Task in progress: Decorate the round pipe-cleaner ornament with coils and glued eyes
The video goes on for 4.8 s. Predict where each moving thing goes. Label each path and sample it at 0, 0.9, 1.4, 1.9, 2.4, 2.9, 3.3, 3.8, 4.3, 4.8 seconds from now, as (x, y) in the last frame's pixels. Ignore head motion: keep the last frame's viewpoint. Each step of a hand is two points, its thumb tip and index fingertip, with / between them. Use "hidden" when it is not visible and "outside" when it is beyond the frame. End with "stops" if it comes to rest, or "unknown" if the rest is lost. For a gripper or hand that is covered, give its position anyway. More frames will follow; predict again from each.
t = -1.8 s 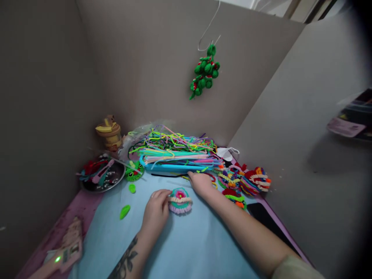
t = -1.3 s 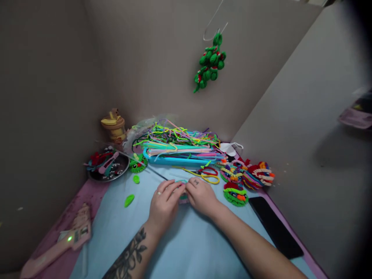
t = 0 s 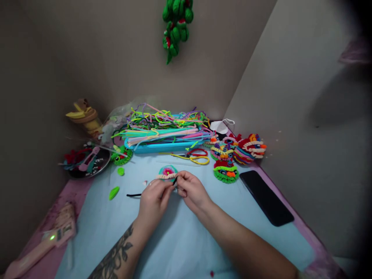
black pipe cleaner: (155, 191) (148, 191) (155, 193) (146, 194) (152, 195) (153, 193) (150, 190) (159, 193) (156, 189) (157, 189)
right hand: (176, 176)/(176, 179) (177, 183)/(175, 185) (176, 181)/(178, 181) (179, 182)/(174, 178) (178, 181)/(178, 182) (179, 179)/(178, 173) (180, 182)/(175, 183) (182, 179)/(182, 180) (183, 178)/(180, 172) (184, 179)/(179, 181)

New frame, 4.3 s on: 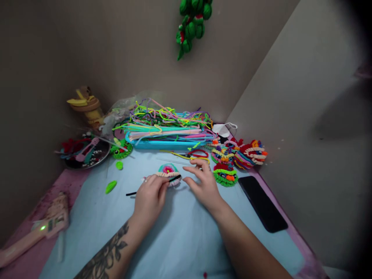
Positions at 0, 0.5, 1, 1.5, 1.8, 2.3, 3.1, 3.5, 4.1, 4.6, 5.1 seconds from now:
black pipe cleaner: (155, 186) (157, 186) (165, 193) (157, 187) (157, 190) (171, 188) (149, 167) (144, 165) (133, 164) (129, 167) (137, 176)
red and yellow scissors: (194, 156) (194, 156) (194, 156) (194, 156) (194, 156) (194, 156) (194, 156) (194, 156) (203, 180) (150, 201) (152, 195)
left hand: (167, 183)/(169, 184) (169, 184)/(172, 183) (174, 190)/(177, 190) (168, 184)/(170, 185) (170, 186)/(171, 188) (174, 187)/(176, 191) (150, 169)/(151, 173) (144, 166)/(145, 169) (133, 166)/(135, 169) (128, 168)/(128, 174) (139, 175)/(139, 182)
right hand: (184, 177)/(181, 170) (184, 178)/(180, 180) (181, 177)/(179, 178) (183, 179)/(177, 174) (182, 179)/(178, 182) (180, 176)/(181, 181) (197, 157)/(194, 157) (196, 157)/(192, 154) (187, 190)/(195, 190) (148, 183)/(142, 211) (150, 179)/(144, 203)

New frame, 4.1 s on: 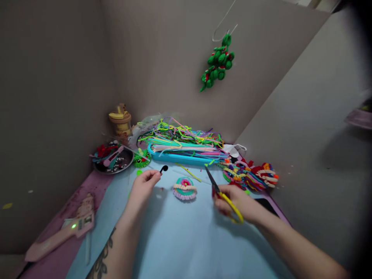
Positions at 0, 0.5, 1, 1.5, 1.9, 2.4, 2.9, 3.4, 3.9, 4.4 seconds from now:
black pipe cleaner: (161, 172) (156, 175) (161, 184) (158, 184) (136, 176) (153, 193) (166, 179) (170, 182) (164, 180) (177, 201)
red and yellow scissors: (221, 195) (173, 211) (173, 205) (173, 204) (174, 205) (183, 226) stops
small black pipe-cleaner coil: hidden hidden hidden hidden hidden (99, 203) (130, 195) (158, 188) (184, 181) (187, 190)
left hand: (162, 174)/(161, 177) (156, 176)/(154, 181) (163, 184)/(162, 190) (161, 184)/(160, 190) (145, 171)/(144, 175) (167, 184)/(168, 187) (164, 182)/(165, 184) (169, 185)/(169, 186) (170, 183)/(170, 176) (182, 195)/(187, 191)
right hand: (210, 202)/(215, 204) (174, 192)/(167, 218) (175, 188)/(166, 211) (170, 188)/(168, 211) (168, 213)/(173, 213) (159, 214)/(156, 219) (101, 202)/(96, 201) (100, 206)/(97, 205) (183, 181)/(185, 180) (186, 192)/(188, 190)

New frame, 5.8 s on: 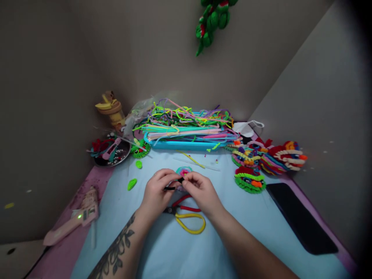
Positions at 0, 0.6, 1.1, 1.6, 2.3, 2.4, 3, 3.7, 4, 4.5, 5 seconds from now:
black pipe cleaner: (170, 188) (171, 192) (169, 189) (170, 193) (158, 174) (158, 175) (151, 170) (175, 182) (179, 179) (203, 176) (210, 178)
small black pipe-cleaner coil: (181, 180) (181, 184) (180, 182) (180, 182) (162, 171) stops
left hand: (175, 183)/(182, 178) (175, 184)/(183, 182) (177, 183)/(184, 180) (177, 183)/(184, 181) (163, 173)/(166, 171) (162, 173)/(165, 172) (157, 169)/(153, 164) (179, 183)/(179, 181) (193, 179)/(192, 181) (198, 181)/(202, 177) (204, 187)/(210, 182)
right hand: (182, 182)/(185, 185) (182, 185)/(185, 188) (181, 182)/(184, 187) (181, 180)/(183, 185) (184, 177)/(181, 178) (185, 176)/(182, 176) (184, 188)/(181, 195) (187, 182)/(183, 183) (203, 178)/(198, 179) (209, 175)/(208, 178) (213, 175)/(211, 177)

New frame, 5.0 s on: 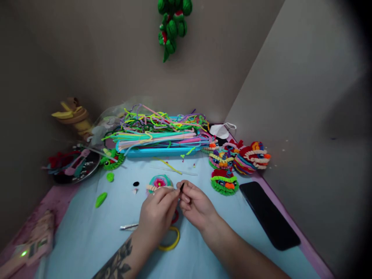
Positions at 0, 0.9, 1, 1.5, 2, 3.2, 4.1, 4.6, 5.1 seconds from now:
black pipe cleaner: (181, 188) (175, 188) stops
left hand: (175, 199)/(181, 193) (168, 192)/(172, 189) (169, 193)/(173, 190) (170, 193)/(175, 190) (166, 191)/(171, 190) (171, 195)/(176, 192) (170, 192)/(171, 191) (170, 193)/(172, 193) (170, 194)/(174, 193)
right hand: (181, 186)/(183, 187) (179, 189)/(177, 190) (179, 188)/(178, 190) (177, 186)/(178, 187) (177, 190)/(172, 193) (177, 190)/(178, 191) (180, 187)/(176, 189) stops

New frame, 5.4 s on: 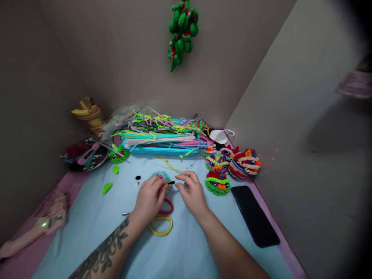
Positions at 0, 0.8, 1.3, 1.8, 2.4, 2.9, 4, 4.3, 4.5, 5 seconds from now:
black pipe cleaner: (171, 183) (174, 186) (174, 185) (174, 188) (177, 186) (173, 184) (173, 191) (173, 193) (173, 193) (170, 189)
left hand: (166, 185)/(168, 187) (168, 189)/(171, 188) (170, 189)/(172, 189) (171, 189)/(171, 188) (173, 190)/(175, 190) (171, 188)/(170, 190) (171, 194)/(168, 199) (172, 195)/(170, 200) (172, 196)/(170, 201) (166, 191)/(168, 194)
right hand: (178, 184)/(174, 178) (179, 186)/(177, 189) (177, 186)/(177, 184) (178, 186)/(176, 188) (180, 182)/(180, 184) (179, 186)/(176, 179) (177, 192)/(171, 189) (177, 192)/(172, 191) (177, 192)/(172, 193) (174, 194)/(171, 180)

